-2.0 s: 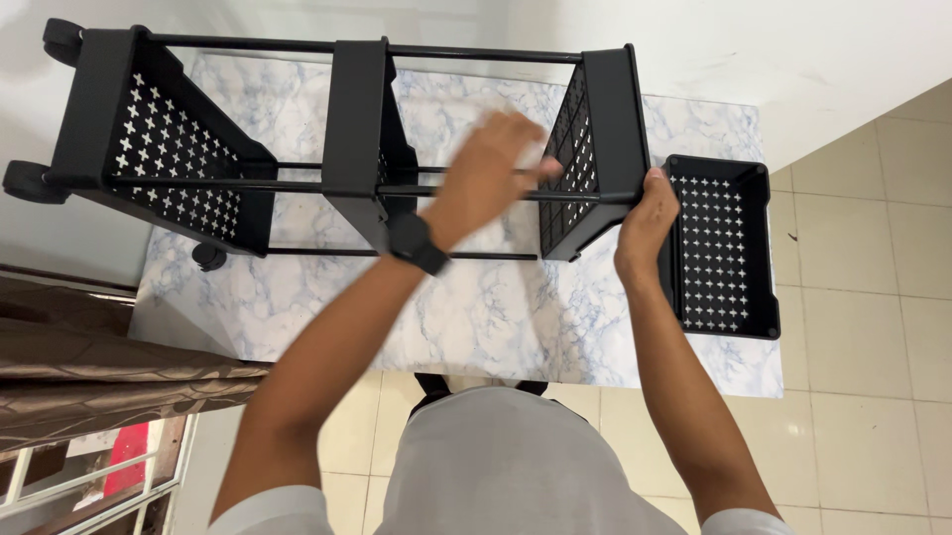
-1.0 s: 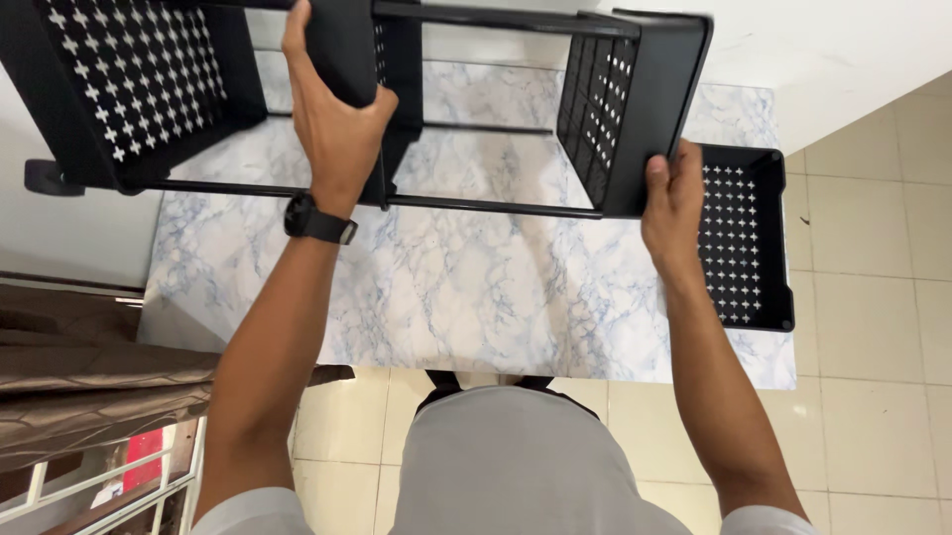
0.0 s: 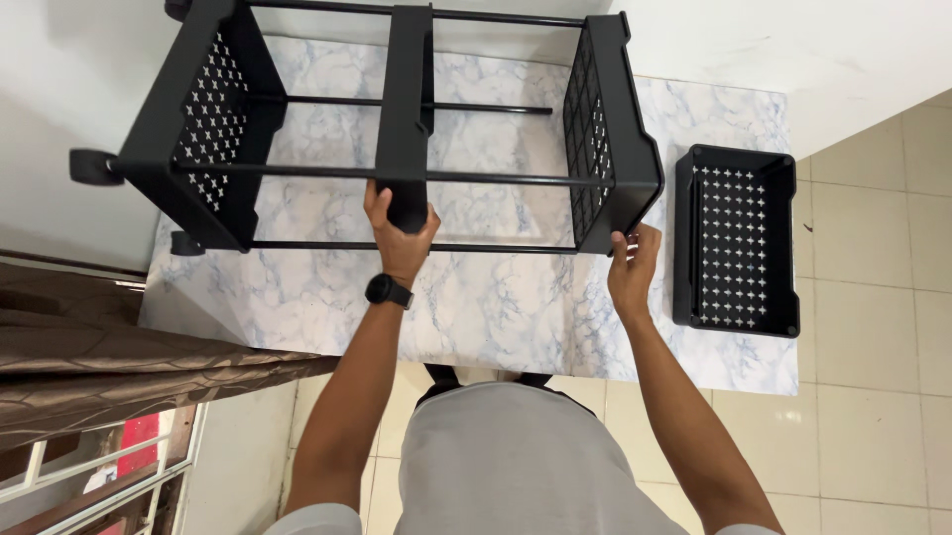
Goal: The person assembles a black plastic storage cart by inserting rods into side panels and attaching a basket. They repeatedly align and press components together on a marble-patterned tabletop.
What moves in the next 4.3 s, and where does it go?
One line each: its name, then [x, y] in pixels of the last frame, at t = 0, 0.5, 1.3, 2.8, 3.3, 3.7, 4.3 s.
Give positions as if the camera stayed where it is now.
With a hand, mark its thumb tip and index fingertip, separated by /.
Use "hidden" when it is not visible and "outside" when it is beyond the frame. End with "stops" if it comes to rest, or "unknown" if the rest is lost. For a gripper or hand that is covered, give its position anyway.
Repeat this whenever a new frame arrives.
black wheeled cart frame: [350, 137] [365, 153] [362, 145] [339, 136] stops
black perforated basket: [610, 137] [604, 145] [605, 146] [601, 143] [626, 152] [656, 173] [647, 227]
black rod: [518, 180] [523, 235] [521, 234] [501, 224] [501, 223] [500, 245] [500, 245]
left hand: [427, 204]/[387, 190] [448, 248]/[409, 230] [590, 250]/[589, 225] [576, 235]/[560, 226] [569, 233]/[559, 229] [591, 256]/[587, 242] [583, 295]/[580, 288]
right hand: [615, 232]/[625, 228] [608, 255]/[613, 250] [636, 200]/[635, 193] [629, 195]/[618, 206] [647, 199]/[636, 209] [635, 246]/[652, 236] [595, 297]/[615, 285]

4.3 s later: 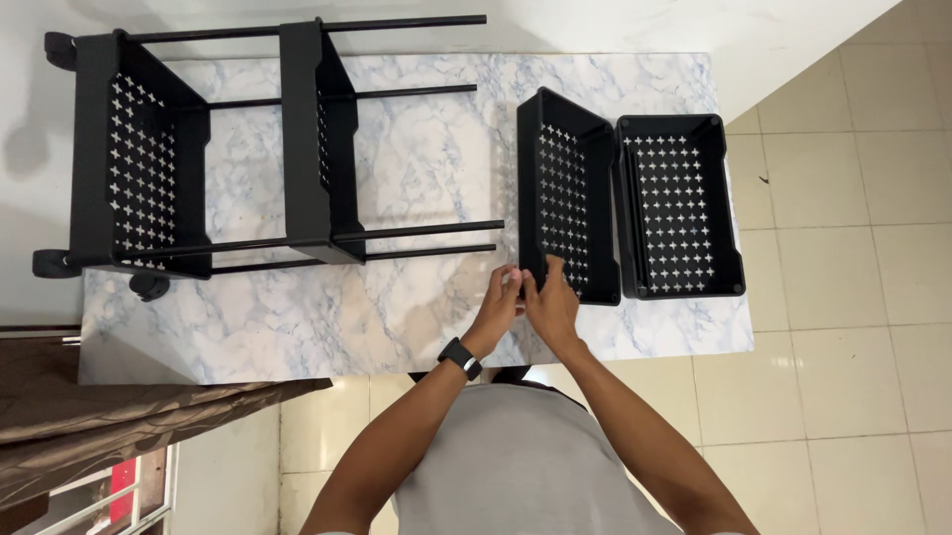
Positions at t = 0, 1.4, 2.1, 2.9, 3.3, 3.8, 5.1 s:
black perforated basket: [567, 196] [550, 221] [562, 208] [691, 201] [704, 209] [702, 207] [709, 207]
left hand: [513, 273]/[515, 267] [510, 299]/[499, 287] [512, 290]/[504, 281] [650, 291]/[633, 288] [669, 296]/[649, 293] [668, 294]/[648, 290] [670, 291]/[648, 299]
right hand: [525, 274]/[545, 259] [608, 295]/[618, 279] [617, 289]/[624, 285] [757, 281]/[759, 283] [771, 283]/[774, 283] [769, 278]/[771, 280] [783, 279]/[756, 276]

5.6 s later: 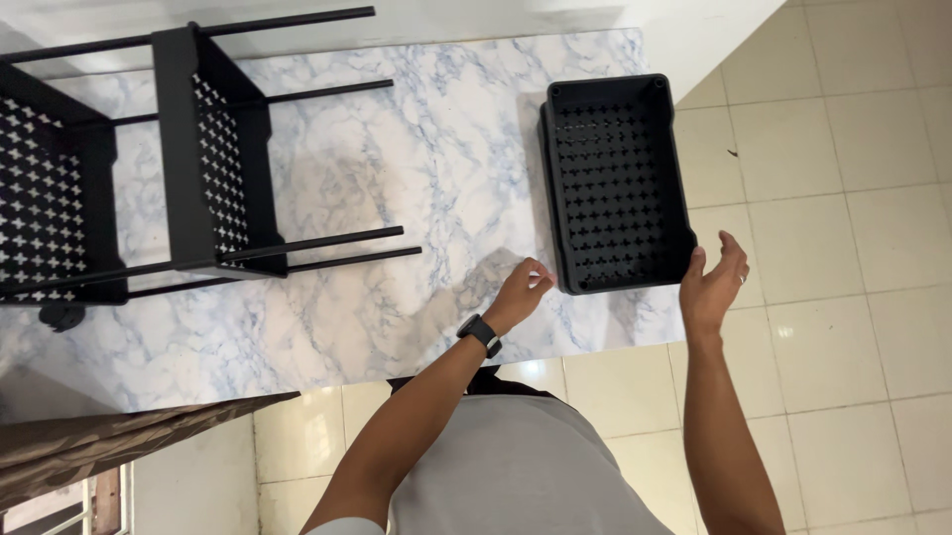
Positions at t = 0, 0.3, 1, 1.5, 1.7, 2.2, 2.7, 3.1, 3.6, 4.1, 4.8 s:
black wheeled cart frame: [146, 166] [146, 166] [146, 166] [126, 184] [132, 186] [154, 185] [150, 196] [165, 189] [166, 188] [159, 188] [156, 187]
black perforated basket: [619, 183] [620, 183] [603, 187] [570, 187] stops
black rod: [312, 242] [312, 242] [312, 242] [307, 240] [309, 236] [364, 220] [378, 221] [372, 219] [383, 216] [371, 219] [367, 218]
left hand: [555, 277]/[545, 277] [512, 271]/[508, 272] [396, 265]/[400, 263] [168, 262]/[162, 251] [146, 277]/[143, 255] [203, 271]/[204, 255] [238, 260]/[238, 234] [292, 192]/[246, 163] stops
right hand: [700, 252]/[723, 234] [615, 245]/[615, 239] [552, 216]/[560, 208] [387, 221]/[394, 209] [383, 222]/[389, 214] [430, 204]/[434, 198] [382, 238]/[375, 219] [309, 249]/[304, 232] [317, 235]/[326, 235] [309, 240]/[307, 235] [302, 242]/[303, 234]

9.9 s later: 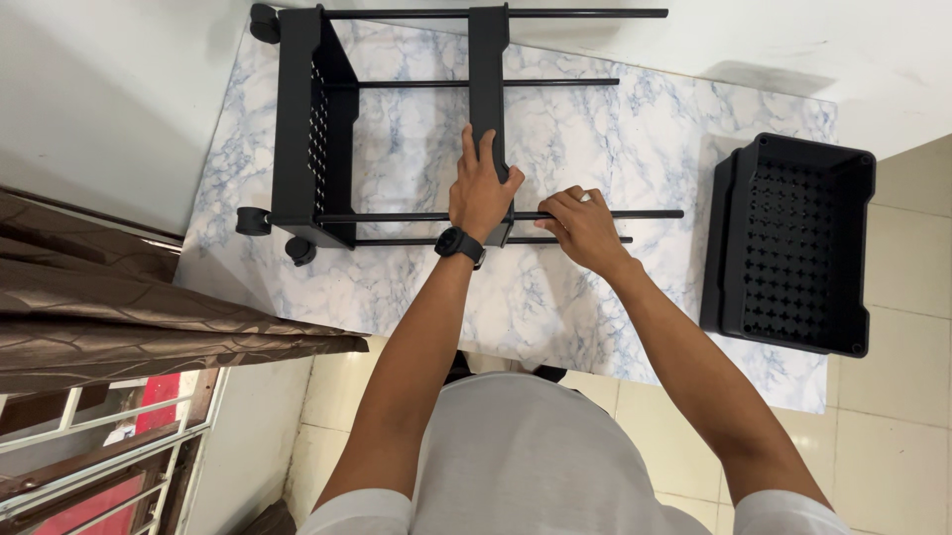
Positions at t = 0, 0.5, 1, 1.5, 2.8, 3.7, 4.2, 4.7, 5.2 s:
right hand: [537, 223]/[543, 214] [538, 225]/[545, 215] [539, 224]/[549, 215] [541, 225]/[551, 215] [546, 216]/[551, 216] [550, 224]/[559, 217] [558, 220]/[568, 217] [563, 223]/[572, 216] [568, 225]/[575, 214]

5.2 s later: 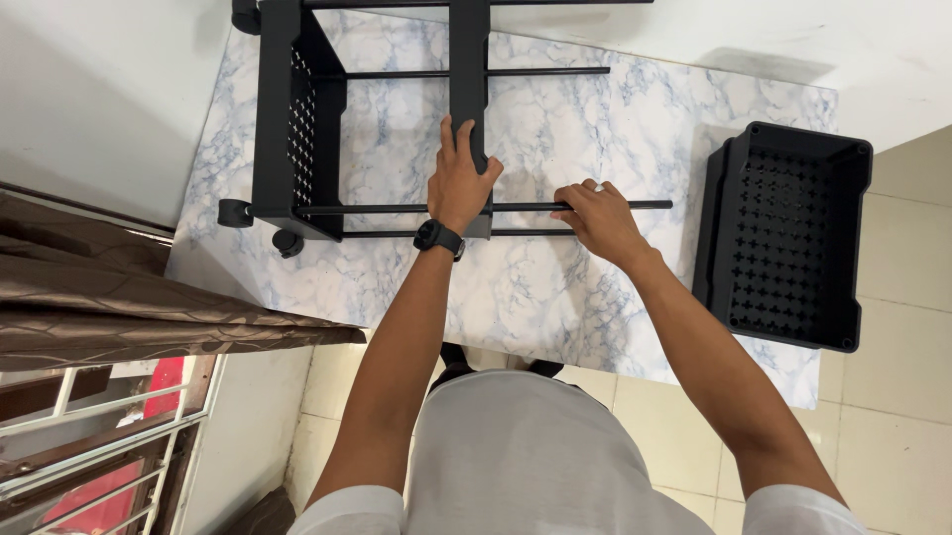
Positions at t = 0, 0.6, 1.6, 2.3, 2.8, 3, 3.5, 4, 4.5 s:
black wheeled cart frame: [391, 119] [394, 119] [410, 130] [416, 133] [422, 133] [416, 132] [403, 127] [393, 122] [391, 122]
black rod: [583, 205] [589, 209] [770, 209] [743, 225] [801, 241] [806, 241] hidden hidden hidden
left hand: [493, 161]/[468, 121] [493, 160]/[469, 121] [490, 165]/[468, 126] [486, 168]/[466, 131] [489, 170]/[469, 133] [488, 170]/[468, 132] [489, 167]/[465, 130] [499, 164]/[475, 133] [473, 163]/[467, 141]
right hand: [553, 216]/[561, 205] [567, 223]/[566, 202] [753, 243]/[778, 220] [742, 261]/[750, 239] [780, 275]/[790, 265] [781, 273]/[792, 270] [762, 232]/[769, 217] [561, 204]/[555, 195] [486, 143]/[494, 135]

